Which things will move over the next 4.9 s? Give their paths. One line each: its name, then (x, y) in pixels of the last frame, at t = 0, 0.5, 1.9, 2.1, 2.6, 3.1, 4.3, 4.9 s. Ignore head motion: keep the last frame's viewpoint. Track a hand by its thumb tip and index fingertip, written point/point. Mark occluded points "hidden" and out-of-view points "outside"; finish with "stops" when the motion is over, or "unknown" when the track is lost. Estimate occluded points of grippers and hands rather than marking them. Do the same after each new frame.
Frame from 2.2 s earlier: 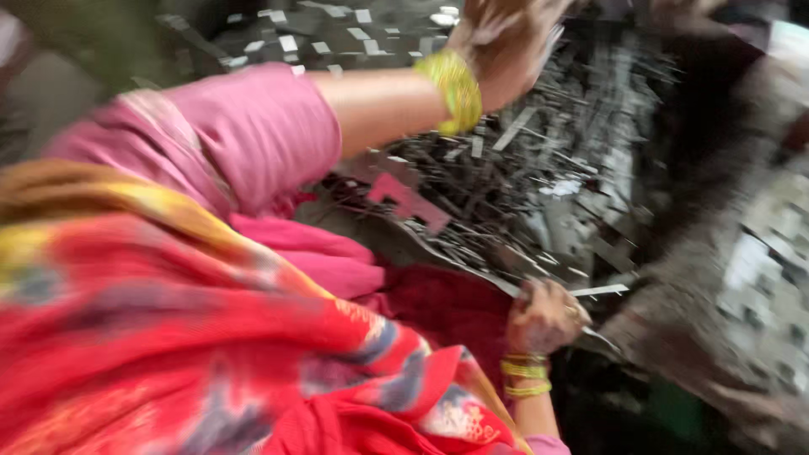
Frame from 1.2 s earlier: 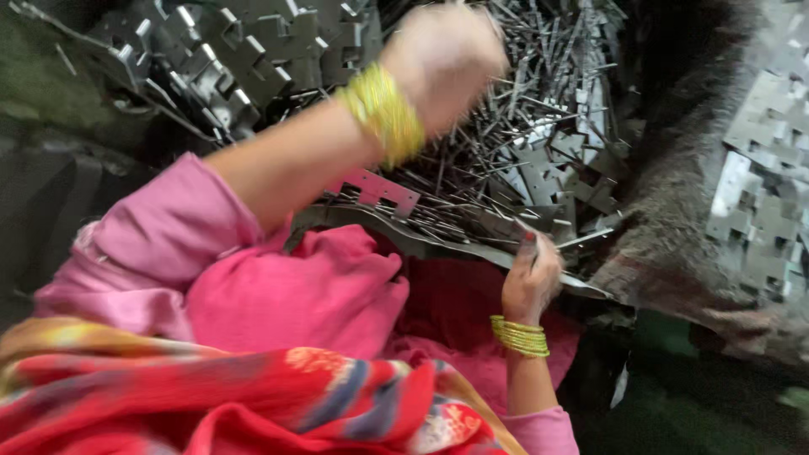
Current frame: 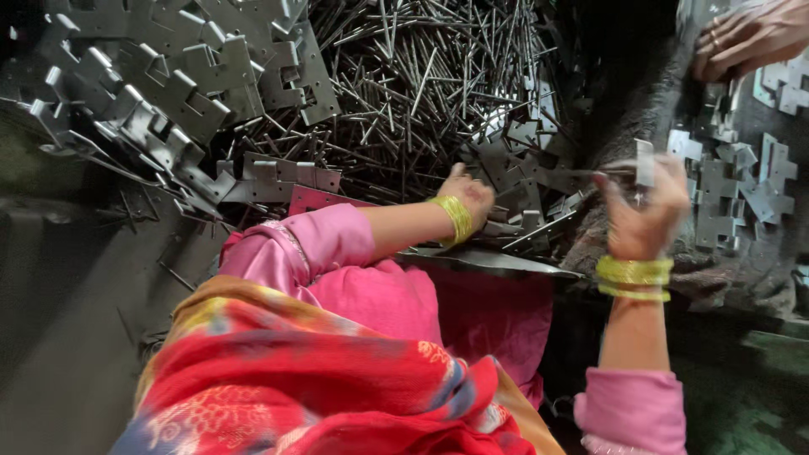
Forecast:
steel hinge leaf: (642, 171) (570, 275) (485, 180) (494, 183) (449, 198) (609, 188) hidden hidden
steel hinge leaf: hidden hidden (492, 190) (480, 200) (441, 200) (599, 192) hidden hidden
steel hinge leaf: hidden hidden hidden hidden hidden (287, 21) (454, 104) (540, 132)
left hand: (475, 205)/(465, 202) (494, 226)/(493, 220) (476, 230)/(488, 209) (455, 225)/(460, 206) (431, 191)/(434, 179) (282, 32)/(271, 5) (424, 87)/(411, 109) (414, 43)/(404, 44)
right hand: (596, 169)/(615, 165) (597, 261)/(586, 251) (514, 179)/(480, 162) (493, 179)/(488, 161) (463, 209)/(464, 184) (591, 201)/(603, 195) (456, 115)/(454, 96) (522, 129)/(537, 131)

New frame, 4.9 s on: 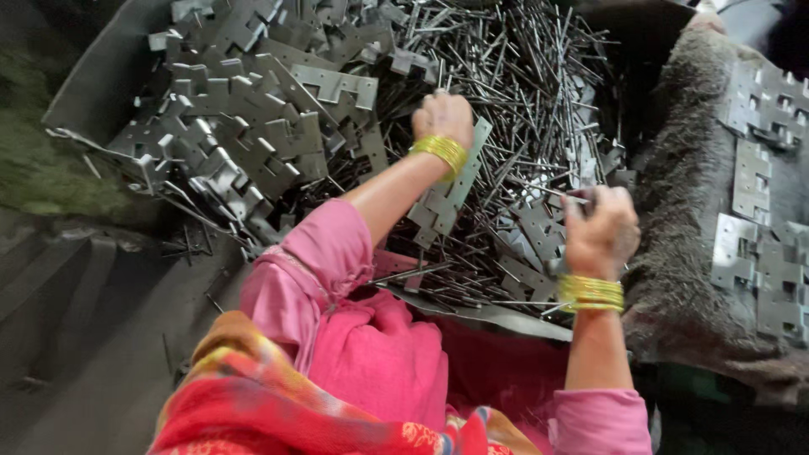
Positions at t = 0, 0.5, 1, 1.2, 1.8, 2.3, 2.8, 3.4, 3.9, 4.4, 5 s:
steel hinge leaf: (584, 202) (513, 218) (524, 188) (500, 200) (735, 216) (748, 188) hidden hidden hidden hidden hidden
steel hinge leaf: hidden (494, 167) (530, 203) (494, 211) (708, 216) (727, 186) hidden hidden hidden hidden hidden
steel hinge leaf: hidden hidden hidden hidden hidden (420, 127) (515, 209) (561, 133) (509, 240) (532, 208) (573, 202)
steel hinge leaf: hidden hidden hidden hidden hidden hidden hidden (448, 215) (484, 219) (537, 223) (556, 206)
thin steel hinge pin: hidden (510, 217) (516, 180) hidden hidden hidden hidden hidden hidden hidden hidden
left hand: (466, 116)/(456, 117) (507, 131)/(506, 116) (510, 207)/(500, 201) (479, 203)/(478, 191) (372, 87)/(359, 83) (402, 112)/(415, 104) (489, 196)/(502, 175) (464, 170)/(455, 158) (510, 183)/(512, 168) (516, 230)/(500, 208) (345, 119)/(348, 107)
right hand: (566, 198)/(580, 201) (521, 190)/(519, 185) (534, 181)/(533, 168) (513, 201)/(532, 175) (700, 221)/(749, 225) (726, 196)/(776, 211) (563, 178)/(542, 165) (548, 138)/(553, 138) (533, 211)/(520, 196) (539, 208)/(531, 196) (579, 226)/(595, 224)

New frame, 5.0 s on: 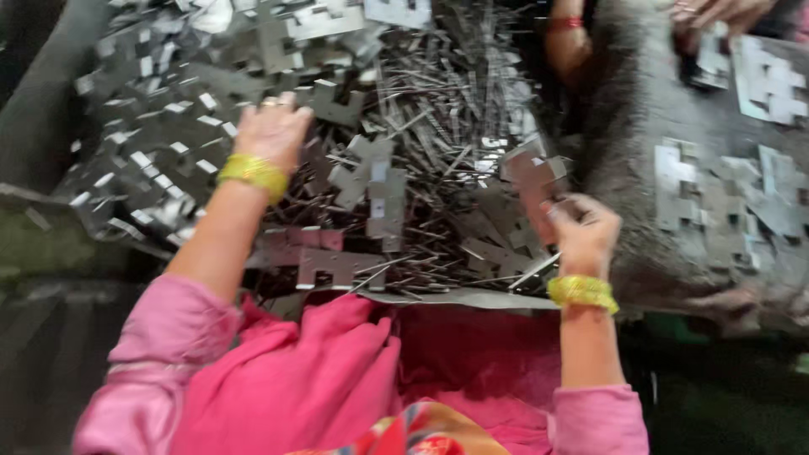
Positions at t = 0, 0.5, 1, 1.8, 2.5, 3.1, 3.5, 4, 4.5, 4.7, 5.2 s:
steel hinge leaf: (544, 183) (713, 124) hidden hidden hidden hidden hidden hidden hidden hidden hidden
steel hinge leaf: (528, 190) (702, 130) hidden hidden hidden hidden hidden hidden hidden hidden hidden
steel hinge leaf: hidden (297, 121) (467, 154) (516, 226) (492, 240) (494, 238) (493, 213) (478, 221) (645, 168) (743, 128) hidden
steel hinge leaf: hidden hidden hidden hidden (404, 206) (415, 181) (486, 226) (473, 231) (622, 177) (720, 131) hidden
steel hinge leaf: hidden hidden hidden hidden hidden hidden hidden hidden (367, 98) (369, 101) (475, 212)
left hand: (310, 136)/(312, 124) (307, 116)/(302, 103) (442, 141)/(425, 160) (402, 175)/(404, 170) (385, 194)/(358, 163) (415, 167)/(416, 155) (483, 206)/(478, 178) (449, 229)/(459, 213) (335, 120)/(344, 115) (349, 101)/(348, 91) (461, 202)/(459, 192)
right hand: (553, 206)/(568, 202) (698, 145)/(759, 147) (466, 168)/(472, 156) (519, 206)/(519, 195) (497, 226)/(491, 214) (493, 220)/(489, 208) (506, 209)/(483, 197) (474, 231)/(479, 205) (638, 194)/(654, 193) (728, 141)/(771, 147) (453, 231)/(453, 202)

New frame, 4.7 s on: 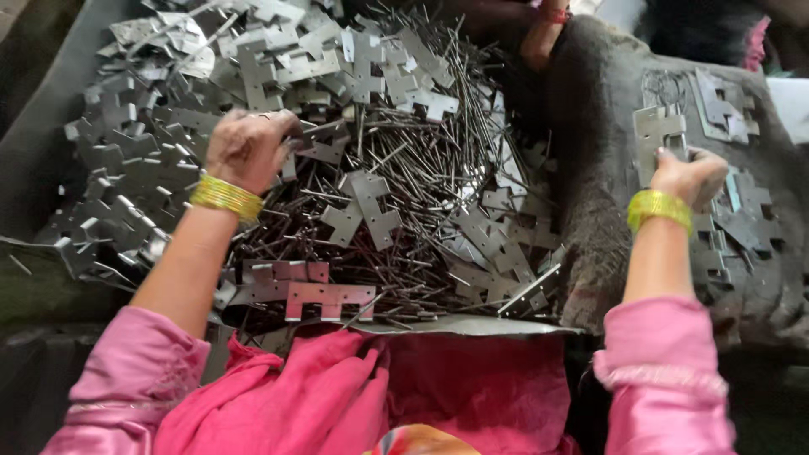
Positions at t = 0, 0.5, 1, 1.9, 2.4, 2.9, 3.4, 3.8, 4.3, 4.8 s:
steel hinge leaf: (316, 139) (429, 240) (439, 169) (449, 261) (452, 262) (433, 224) (485, 249) (656, 133) hidden hidden
steel hinge leaf: (373, 209) (373, 209) (373, 209) (382, 206) (455, 255) (425, 246) (473, 258) (636, 138) hidden hidden
steel hinge leaf: hidden hidden hidden hidden hidden hidden hidden hidden (424, 241) (482, 186)
left hand: (295, 141)/(294, 131) (411, 235)/(409, 225) (348, 178)/(341, 173) (375, 206)/(383, 203) (453, 226)/(453, 213) (419, 249)/(413, 246) (315, 126)/(320, 104) (292, 138)/(293, 141) (417, 221)/(414, 211) (359, 212)/(346, 188)
right hand: (658, 152)/(695, 155) (411, 261)/(408, 231) (449, 167)/(445, 160) (449, 252)/(444, 239) (487, 237)/(455, 226) (445, 225)/(460, 202) (487, 260)/(492, 246) (635, 148)/(662, 154) (453, 212)/(430, 208) (472, 188)/(483, 187)

